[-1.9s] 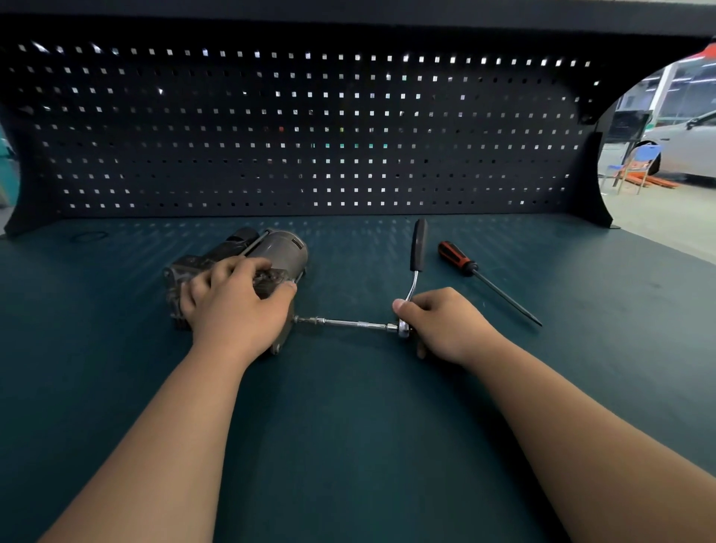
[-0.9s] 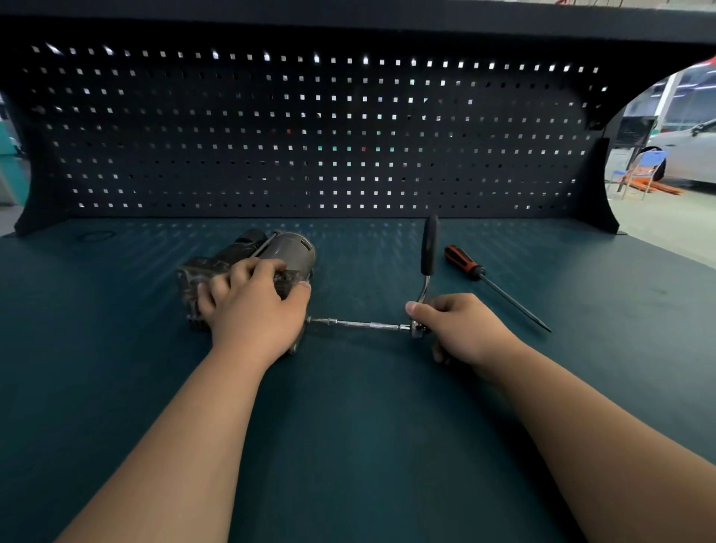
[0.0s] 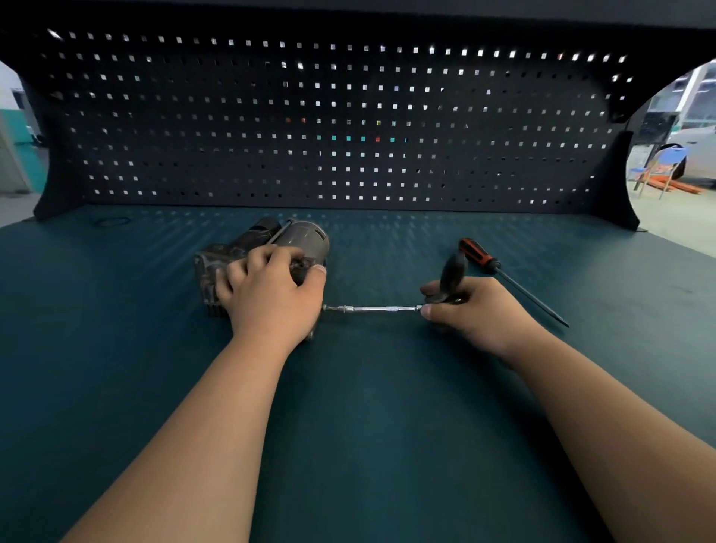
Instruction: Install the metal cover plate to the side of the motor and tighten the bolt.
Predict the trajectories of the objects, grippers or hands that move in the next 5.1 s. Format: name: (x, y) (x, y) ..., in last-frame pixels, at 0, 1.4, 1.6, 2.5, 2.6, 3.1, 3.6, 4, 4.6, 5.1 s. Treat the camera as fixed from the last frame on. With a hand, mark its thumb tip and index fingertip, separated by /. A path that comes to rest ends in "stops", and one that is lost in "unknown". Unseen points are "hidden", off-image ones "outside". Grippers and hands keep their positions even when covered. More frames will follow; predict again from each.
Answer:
ratchet wrench with black handle and extension bar: (443, 291) (448, 287) (446, 273) (453, 286) (448, 279) (445, 281) (450, 283) (448, 273) (453, 305) (445, 292)
left hand: (314, 261)/(301, 251) (313, 265)/(301, 250) (318, 263)/(303, 248) (322, 276)/(307, 247) (321, 276)/(306, 248) (311, 257)/(310, 254) (312, 260)/(309, 253) (428, 317)/(426, 289) (423, 307)/(408, 312) (421, 306)/(406, 316)
right hand: (418, 310)/(419, 298) (423, 311)/(429, 307) (423, 287)/(435, 313) (426, 308)/(431, 296) (427, 305)/(431, 303) (428, 287)/(434, 321) (428, 307)/(428, 297) (426, 296)/(430, 309) (440, 319)/(441, 311) (444, 278)/(449, 301)

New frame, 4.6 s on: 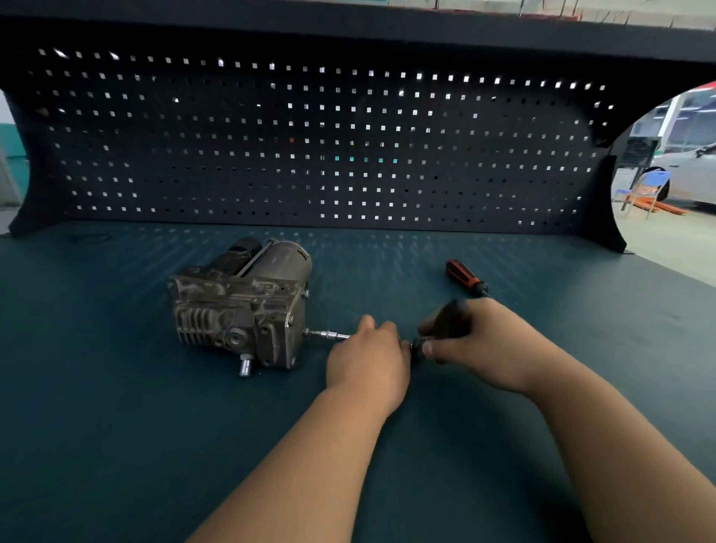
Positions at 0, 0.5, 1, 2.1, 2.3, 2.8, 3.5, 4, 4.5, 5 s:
ratchet wrench with black handle and extension bar: (436, 333) (429, 318) (426, 318) (423, 317) (427, 311) (428, 316) (423, 307) (429, 335) (424, 318) (424, 313)
right hand: (422, 348)/(423, 339) (428, 303)/(433, 327) (422, 301)/(423, 314) (418, 299)/(424, 320) (418, 308)/(417, 319) (423, 314)/(422, 316) (418, 301)/(423, 330) (423, 349)/(418, 341) (422, 302)/(425, 325) (418, 302)/(421, 329)

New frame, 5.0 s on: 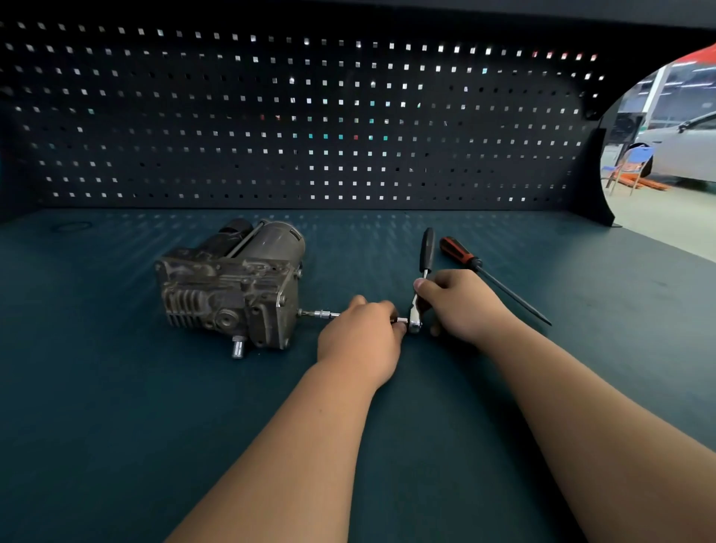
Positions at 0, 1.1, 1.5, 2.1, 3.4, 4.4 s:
right hand: (415, 278)/(418, 305) (412, 279)/(418, 309) (413, 273)/(420, 288) (419, 284)/(421, 290) (414, 291)/(422, 301) (406, 289)/(412, 298)

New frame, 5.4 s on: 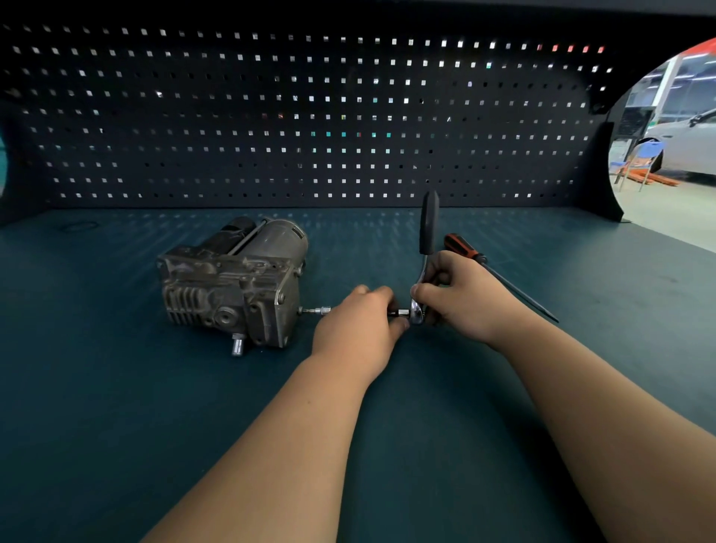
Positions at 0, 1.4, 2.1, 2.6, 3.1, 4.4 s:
ratchet wrench with black handle and extension bar: (423, 274) (424, 279) (426, 282) (418, 281) (426, 312) (427, 314)
left hand: (408, 315)/(392, 308) (405, 311)/(390, 316) (404, 312)/(389, 314) (400, 309)/(387, 314) (399, 311)/(389, 319) (399, 311)/(385, 322)
right hand: (411, 287)/(423, 285) (411, 285)/(419, 288) (416, 290)/(423, 294) (408, 283)/(416, 310) (419, 327)/(417, 318) (415, 324)/(418, 318)

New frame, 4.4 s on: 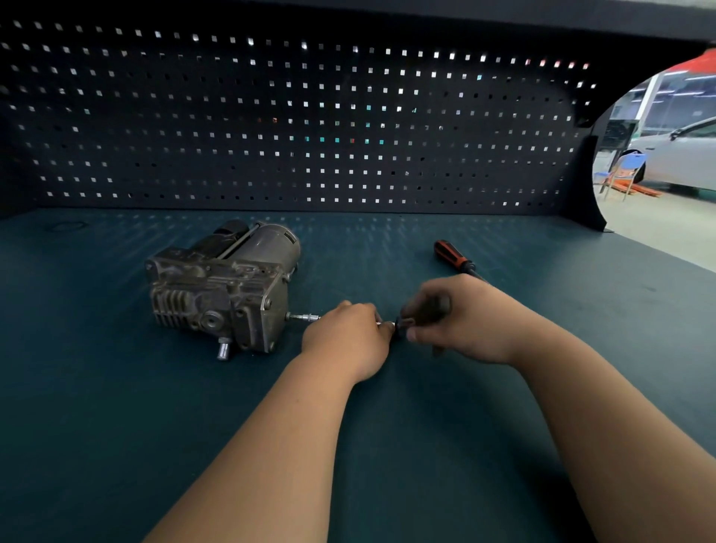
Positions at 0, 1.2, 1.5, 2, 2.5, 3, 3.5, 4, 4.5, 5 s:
ratchet wrench with black handle and extension bar: (416, 319) (419, 300) (416, 294) (408, 291) (419, 314) (410, 287) (409, 288) (419, 301) (408, 294) (409, 289)
right hand: (405, 329)/(408, 323) (403, 316)/(405, 314) (403, 305)/(405, 307) (399, 290)/(407, 317) (403, 325)/(409, 319) (404, 281)/(409, 300) (396, 290)/(405, 304) (407, 311)/(409, 311) (402, 291)/(406, 318) (402, 286)/(407, 304)

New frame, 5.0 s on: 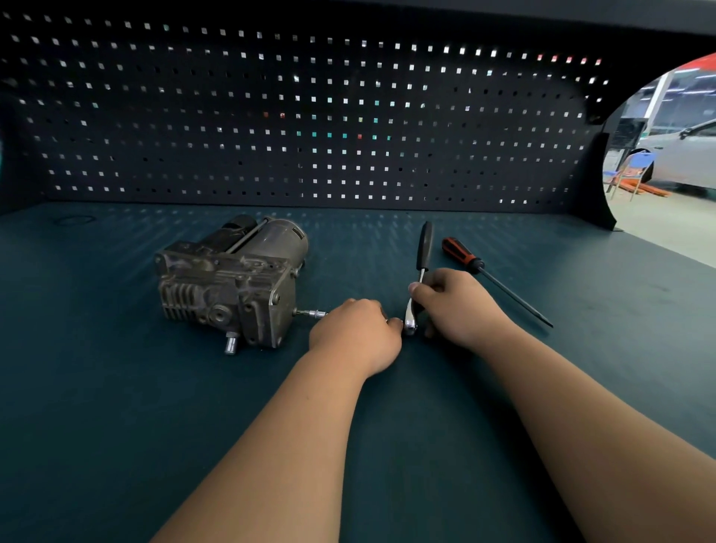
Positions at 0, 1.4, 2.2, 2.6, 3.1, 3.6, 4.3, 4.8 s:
ratchet wrench with black handle and extension bar: (418, 286) (419, 288) (421, 286) (417, 288) (422, 303) (417, 288) (425, 293) (417, 280)
right hand: (411, 283)/(416, 301) (408, 286)/(415, 303) (407, 291)/(414, 303) (403, 289)/(413, 314) (406, 318)/(410, 311) (402, 290)/(412, 314) (406, 308)/(399, 307) (396, 284)/(406, 308)

